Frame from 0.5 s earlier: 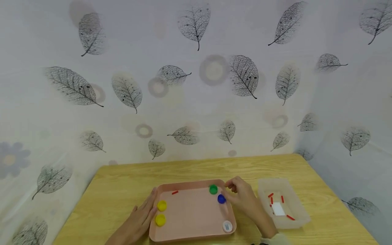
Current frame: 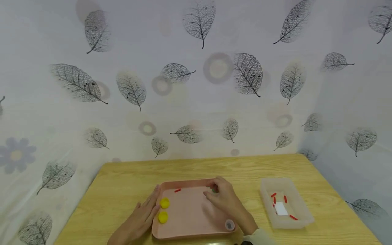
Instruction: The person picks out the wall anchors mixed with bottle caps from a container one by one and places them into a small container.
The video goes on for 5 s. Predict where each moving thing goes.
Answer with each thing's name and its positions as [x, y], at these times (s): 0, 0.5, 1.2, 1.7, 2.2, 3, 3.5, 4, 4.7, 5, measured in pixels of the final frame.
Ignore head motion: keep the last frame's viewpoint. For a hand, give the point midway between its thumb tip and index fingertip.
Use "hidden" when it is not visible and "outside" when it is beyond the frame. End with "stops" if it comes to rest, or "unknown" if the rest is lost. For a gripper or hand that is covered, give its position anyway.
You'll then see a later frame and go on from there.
small red wall anchor: [178, 191] [178, 191] [178, 191] [178, 192] [178, 192] [179, 194] [180, 188] [188, 188] [208, 193] [221, 184]
right hand: [205, 192] [185, 194] [178, 195] [178, 198] [176, 195] [178, 199] [178, 192] [186, 191] [208, 195] [221, 187]

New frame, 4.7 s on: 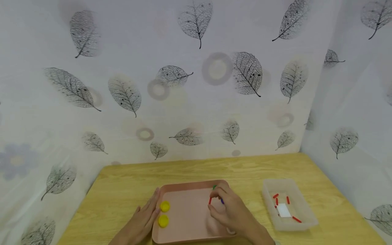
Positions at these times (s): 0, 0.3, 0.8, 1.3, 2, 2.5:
small red wall anchor: [210, 201] [223, 191] [255, 179] [273, 179] [281, 183] [283, 184]
right hand: [210, 202] [223, 194] [256, 182] [272, 182] [281, 186] [282, 187]

